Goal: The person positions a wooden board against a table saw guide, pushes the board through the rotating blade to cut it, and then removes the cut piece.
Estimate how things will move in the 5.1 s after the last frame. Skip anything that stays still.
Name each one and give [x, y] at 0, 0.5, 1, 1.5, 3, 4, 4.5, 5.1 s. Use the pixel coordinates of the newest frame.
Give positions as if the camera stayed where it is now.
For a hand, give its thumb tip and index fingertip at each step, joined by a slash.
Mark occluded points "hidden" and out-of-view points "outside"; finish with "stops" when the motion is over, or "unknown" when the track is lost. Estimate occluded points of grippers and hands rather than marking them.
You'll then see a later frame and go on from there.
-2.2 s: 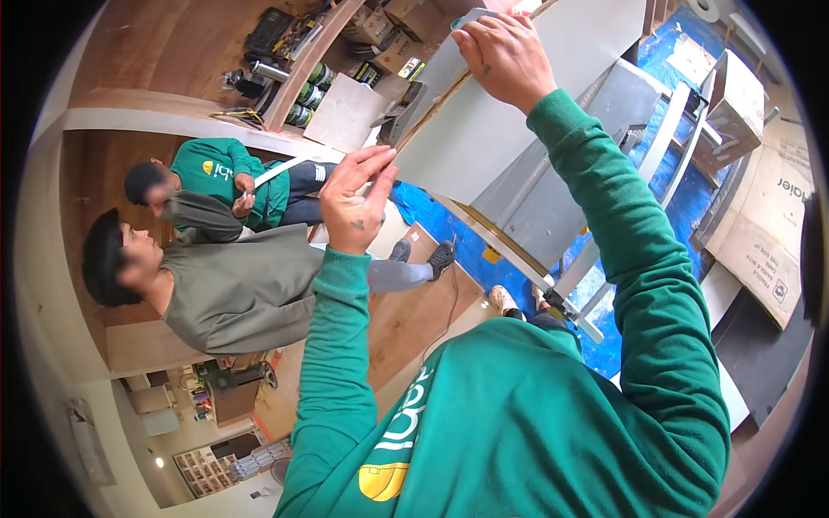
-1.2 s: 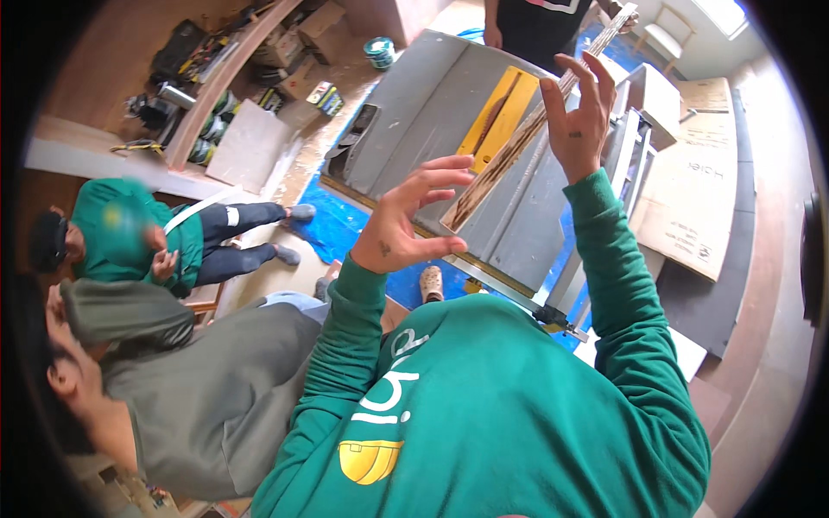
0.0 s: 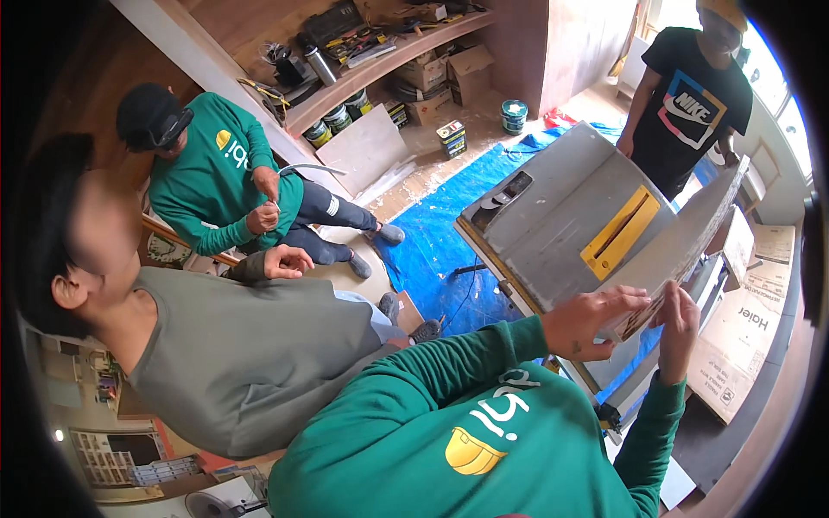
white laminated plywood board: [676, 240] [678, 244] [690, 260] [677, 260] [680, 238] [716, 234] [729, 256] [694, 266]
left hand: [605, 341]/[644, 299] [609, 342]/[646, 301] [611, 348]/[649, 307] [597, 332]/[633, 291] [598, 336]/[637, 295] [632, 318]/[663, 272] [628, 345]/[666, 309] [631, 313]/[656, 287]
right hand: [677, 283]/[663, 308] [683, 288]/[670, 299] [674, 282]/[663, 308] [670, 291]/[652, 300] [661, 289]/[661, 288] [682, 237]/[669, 243] [689, 253]/[680, 265] [702, 254]/[705, 241]

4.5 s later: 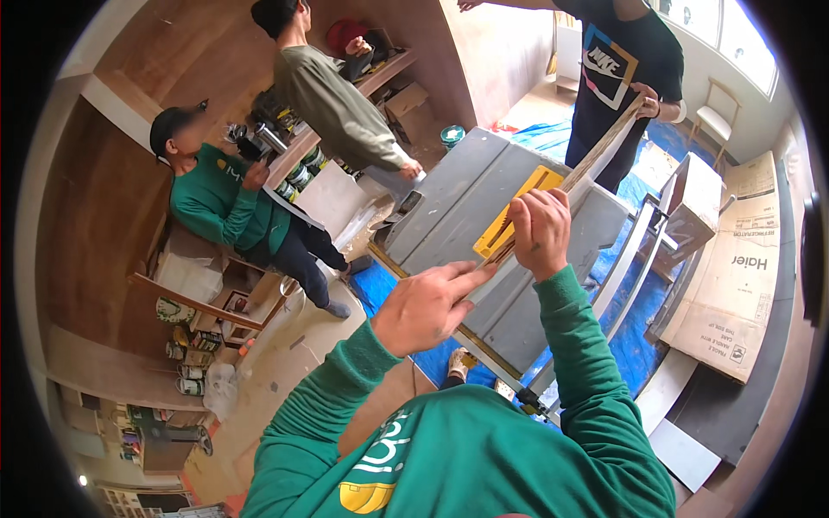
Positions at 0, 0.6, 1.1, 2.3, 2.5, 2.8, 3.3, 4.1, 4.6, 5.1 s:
white laminated plywood board: [576, 181] [545, 211] [548, 209] [557, 213] [557, 204] [574, 176] [556, 190] [585, 173] [590, 175] [577, 188]
left hand: [464, 304]/[493, 259] [468, 274]/[484, 243] [459, 263]/[461, 251] [490, 306]/[503, 236] [511, 294]/[521, 205] [544, 242]/[542, 171] [543, 213]/[548, 166] [581, 198]/[576, 137] [593, 200]/[589, 128] [568, 245]/[578, 141]
right hand: [513, 198]/[520, 215] [555, 196]/[557, 182] [530, 250]/[544, 233] [500, 294]/[506, 280] [505, 294]/[507, 275] [525, 281]/[510, 275] [535, 265]/[495, 275] [550, 256]/[513, 263] [554, 254]/[524, 261] [559, 269]/[525, 276]

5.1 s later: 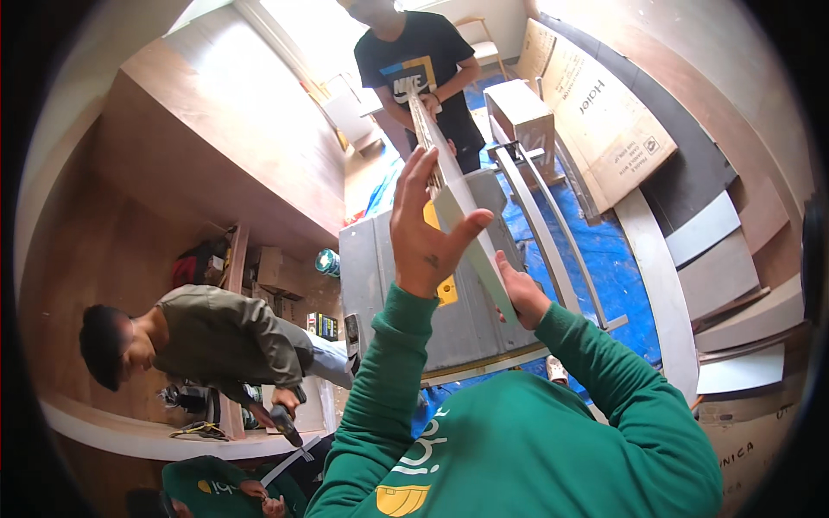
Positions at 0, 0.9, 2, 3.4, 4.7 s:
white laminated plywood board: [456, 188] [456, 184] [463, 215] [430, 192] [450, 211]
left hand: [496, 218]/[432, 155] [508, 236]/[442, 196] [490, 297]/[437, 180] [473, 286]/[381, 197] [484, 276]/[390, 210]
right hand: [499, 250]/[485, 283] [510, 253]/[493, 274] [515, 273]/[501, 287] [505, 296]/[500, 300] [529, 262]/[520, 275]

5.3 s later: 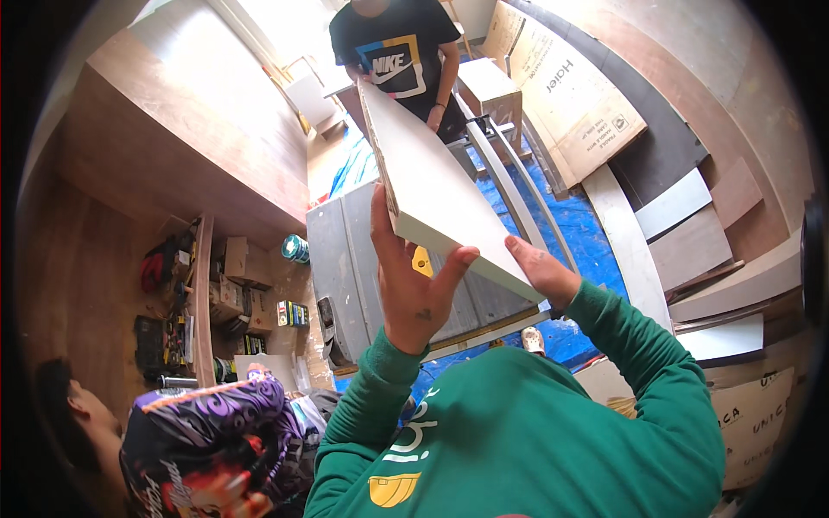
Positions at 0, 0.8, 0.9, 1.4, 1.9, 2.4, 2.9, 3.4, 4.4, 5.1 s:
white laminated plywood board: [427, 175] [435, 192] [441, 195] [441, 207] [444, 216] [440, 216] [452, 188] [460, 161] [429, 165] [431, 192]
left hand: [476, 249]/[380, 186] [495, 303]/[440, 250] [498, 308]/[446, 256] [496, 326]/[463, 278] [504, 360]/[461, 292] [484, 320]/[438, 269] [489, 252]/[443, 214] [481, 186]/[442, 155] [482, 213]/[440, 180] [501, 306]/[463, 248]
right hand: [509, 236]/[493, 253] [500, 270]/[482, 271] [501, 274]/[484, 275] [493, 329]/[475, 264] [461, 340]/[476, 274] [460, 341]/[467, 280] [472, 323]/[480, 255] [482, 313]/[484, 234] [483, 326]/[479, 270] [468, 309]/[479, 256]

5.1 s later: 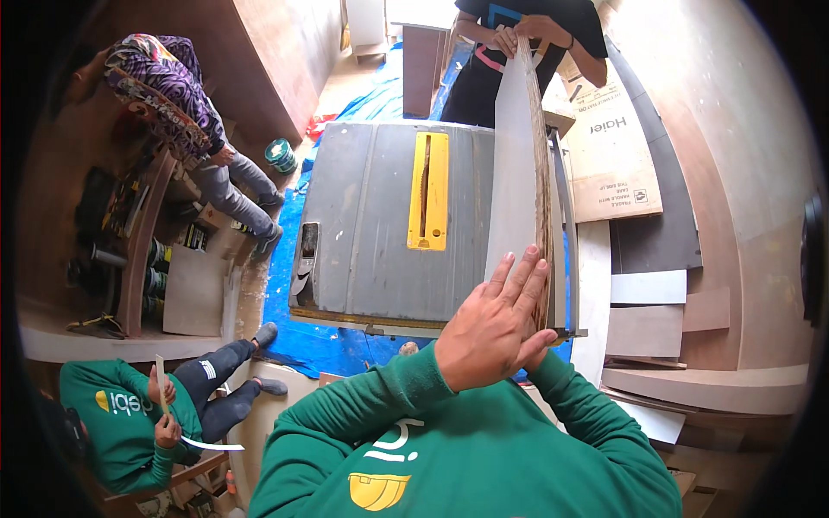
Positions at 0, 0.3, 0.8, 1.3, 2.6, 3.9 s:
white laminated plywood board: [521, 181] [525, 189] [519, 196] [524, 197] [515, 198] [515, 212]
left hand: [549, 336]/[536, 261] [546, 364]/[546, 283] [528, 384]/[541, 317] [524, 359]/[523, 280] [512, 332]/[512, 269] [545, 338]/[506, 261]
right hand: [489, 315]/[526, 267] [486, 329]/[502, 292] [481, 325]/[489, 312] [477, 323]/[516, 265] [467, 318]/[510, 264] [492, 323]/[519, 275]

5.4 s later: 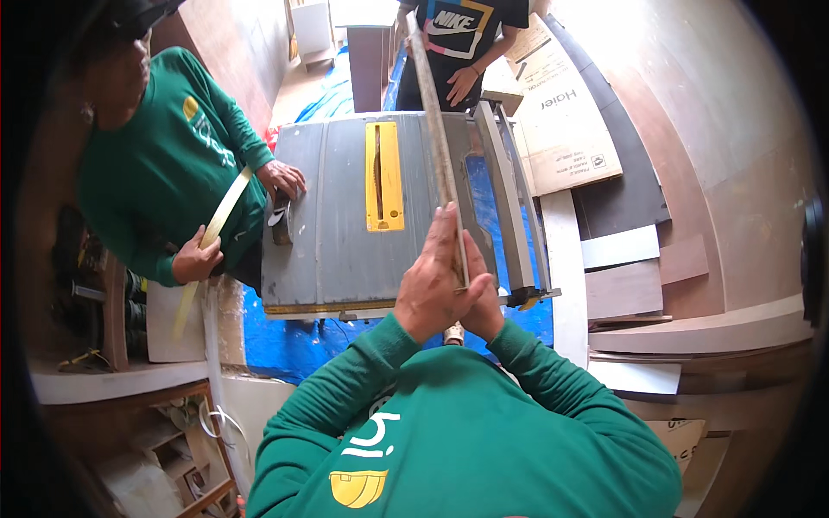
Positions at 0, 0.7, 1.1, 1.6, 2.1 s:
white laminated plywood board: [438, 149] [415, 165] [414, 164] [418, 160] [465, 158]
left hand: [483, 279]/[443, 204] [405, 285]/[363, 227] [404, 285]/[361, 230] [431, 281]/[394, 221] [520, 279]/[512, 233]
right hand: [443, 284]/[462, 236] [405, 302]/[418, 244] [406, 304]/[416, 246] [430, 300]/[451, 242] [473, 303]/[480, 276]

